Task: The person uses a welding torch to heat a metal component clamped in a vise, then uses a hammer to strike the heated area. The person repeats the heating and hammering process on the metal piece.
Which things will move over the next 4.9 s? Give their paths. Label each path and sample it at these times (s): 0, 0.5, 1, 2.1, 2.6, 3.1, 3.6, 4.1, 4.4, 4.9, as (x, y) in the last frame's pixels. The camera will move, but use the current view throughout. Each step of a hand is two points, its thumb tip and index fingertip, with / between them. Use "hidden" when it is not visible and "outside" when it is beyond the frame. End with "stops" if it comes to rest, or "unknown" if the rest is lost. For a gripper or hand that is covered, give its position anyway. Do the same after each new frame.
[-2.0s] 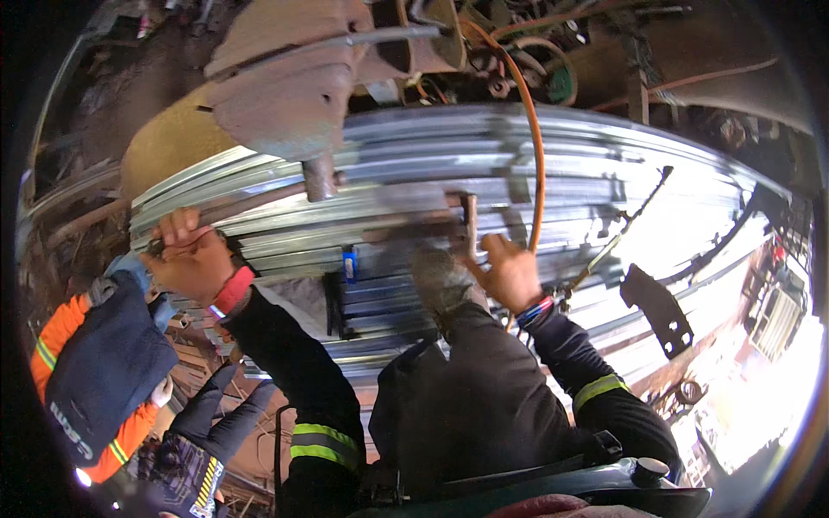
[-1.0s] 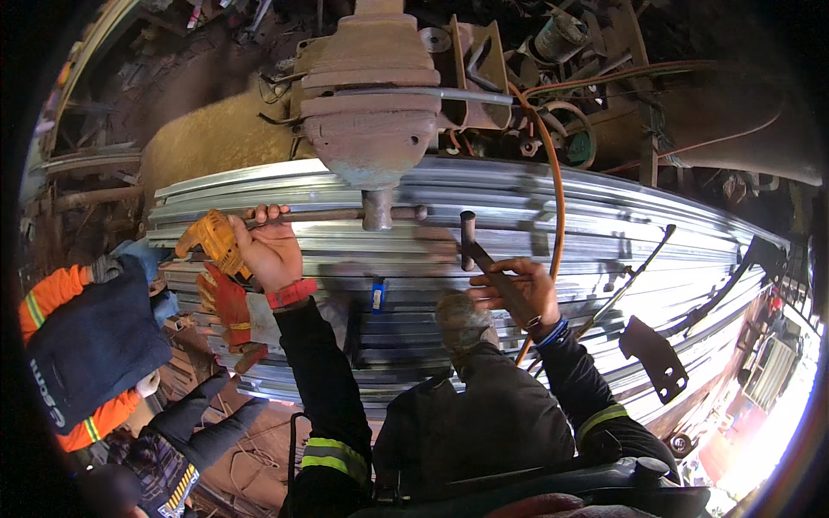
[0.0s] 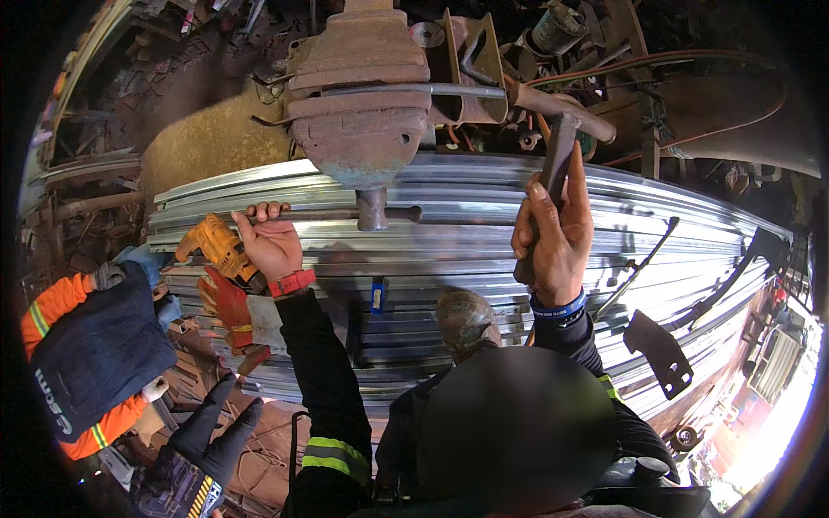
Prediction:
T-shaped steel hammer: (561, 142) (566, 184) (538, 257) (509, 272) (547, 248) (291, 373) (93, 408) (230, 335) (282, 277) (282, 265)
steel vise handle bar: (329, 215) (326, 217) hidden (388, 213) (424, 161) (451, 123) (451, 123) (451, 123) (468, 127) (456, 138)
left hand: (233, 216)/(251, 215) (210, 232)/(232, 234) (405, 187)/(388, 257) (583, 202)/(554, 222) (457, 128)/(478, 179) (302, 256)/(284, 253) (323, 281)/(294, 271) (362, 262)/(335, 242) (404, 182)/(400, 178) (396, 182)/(393, 182)
right hand: (540, 191)/(572, 146) (547, 221)/(577, 182) (526, 287)/(542, 258) (496, 277)/(505, 257) (544, 266)/(549, 251) (554, 344)/(575, 195) (113, 419)/(82, 394) (358, 302)/(385, 270) (395, 249)/(440, 209) (413, 240)/(440, 206)

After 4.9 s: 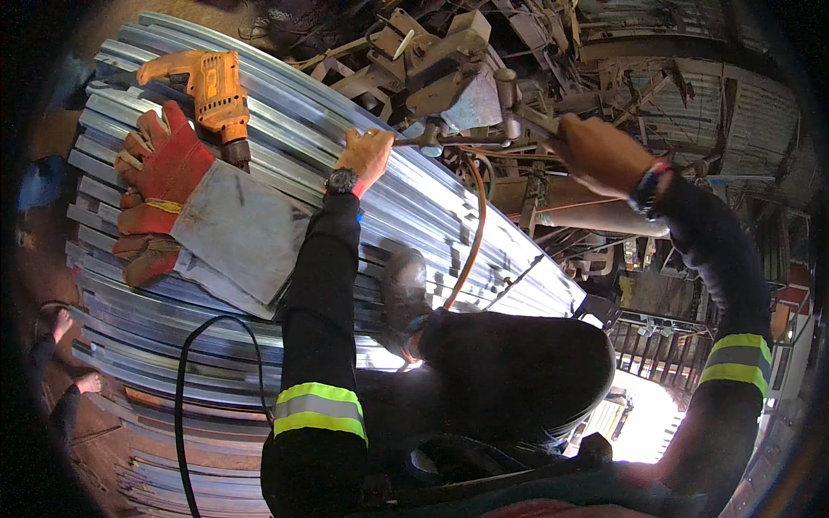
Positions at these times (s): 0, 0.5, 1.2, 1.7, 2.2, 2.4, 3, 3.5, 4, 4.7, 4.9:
T-shaped steel hammer: (523, 113) (547, 32) (460, 235) (456, 221) stops
left hand: (389, 148)/(388, 145) (373, 144)/(376, 135) (292, 213)/(285, 190) (303, 289)/(295, 278) outside outside outside outside outside (341, 220)/(329, 202) (345, 221)/(341, 208)
right hand: (557, 144)/(565, 140) (575, 85)/(590, 80) (430, 266)/(432, 279) (426, 242)/(429, 238) (601, 461)/(596, 454) outside/(640, 513) outside outside (605, 485)/(595, 478) (463, 287)/(471, 298) (458, 304)/(474, 299)

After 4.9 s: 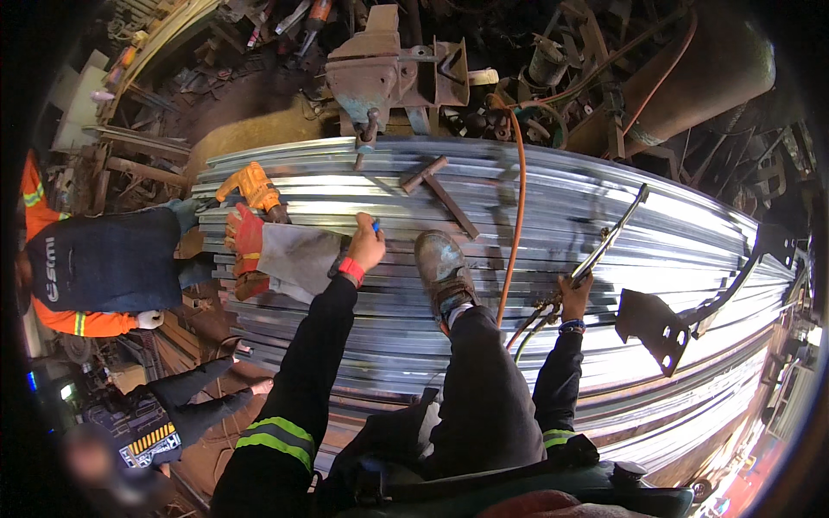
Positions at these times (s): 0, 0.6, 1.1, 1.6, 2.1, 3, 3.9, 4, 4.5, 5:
gas welding torch: (602, 246) (577, 234) (567, 212) (592, 225) (597, 259) (575, 251) (576, 255) (583, 250) (596, 251) (590, 254)
blue lighter: (376, 228) (519, 312) (511, 314) (502, 299) (528, 195) (539, 151) (537, 160) (526, 201) (580, 228) (572, 228)
left hand: (381, 229)/(372, 220) (533, 315)/(524, 311) (519, 307)/(500, 306) (523, 310)/(503, 283) (545, 189)/(530, 213) (529, 133)/(542, 158) (531, 131)/(540, 159) (544, 196)/(534, 216) (598, 226)/(571, 218) (595, 218)/(567, 219)
right hand: (558, 277)/(584, 268) (554, 257)/(554, 259) (541, 247)/(548, 242) (558, 263)/(565, 255) (548, 329)/(561, 304) (533, 333)/(542, 317) (532, 336)/(542, 313) (535, 330)/(550, 302) (546, 324)/(557, 297) (537, 323)/(545, 299)

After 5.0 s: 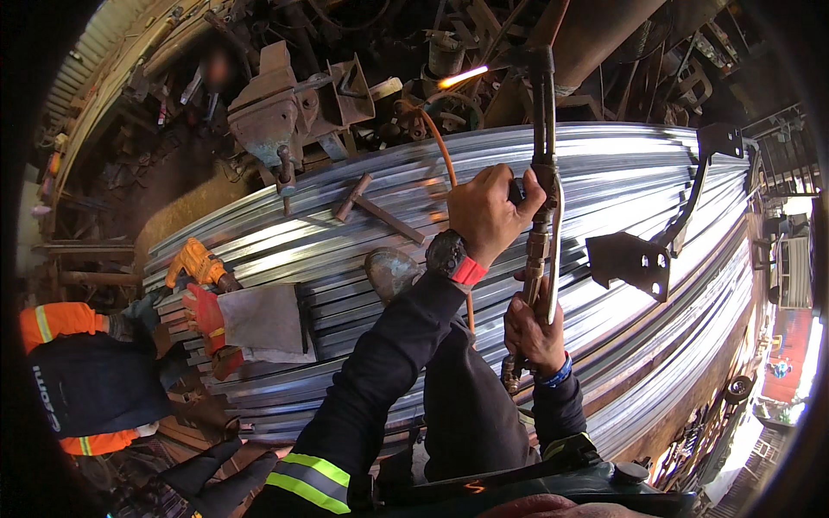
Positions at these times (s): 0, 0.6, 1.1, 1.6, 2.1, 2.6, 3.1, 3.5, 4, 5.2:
gas welding torch: (545, 214) (571, 182) (555, 192) (542, 193) (532, 181) (510, 178) (434, 175) (398, 168) (400, 171) (398, 176)
blue lighter: (516, 192) (536, 350) (522, 251) (523, 298) (496, 225) (476, 185) (376, 213) (265, 288) hidden hidden
left hand: (537, 176)/(510, 187) (532, 357)/(559, 330) (543, 249)/(547, 202) (541, 300)/(551, 262) (524, 226)/(515, 165) (490, 184)/(480, 156) (397, 194)/(383, 170) (270, 281)/(259, 281) (272, 287)/(262, 284) (271, 288)/(261, 285)
right hand: (515, 301)/(516, 275) (552, 245)/(547, 223) (537, 271)/(536, 247) (532, 277)/(534, 246) (526, 268)/(520, 242) (510, 280)/(501, 255) (456, 264)/(452, 235) (427, 258)/(424, 225) stops

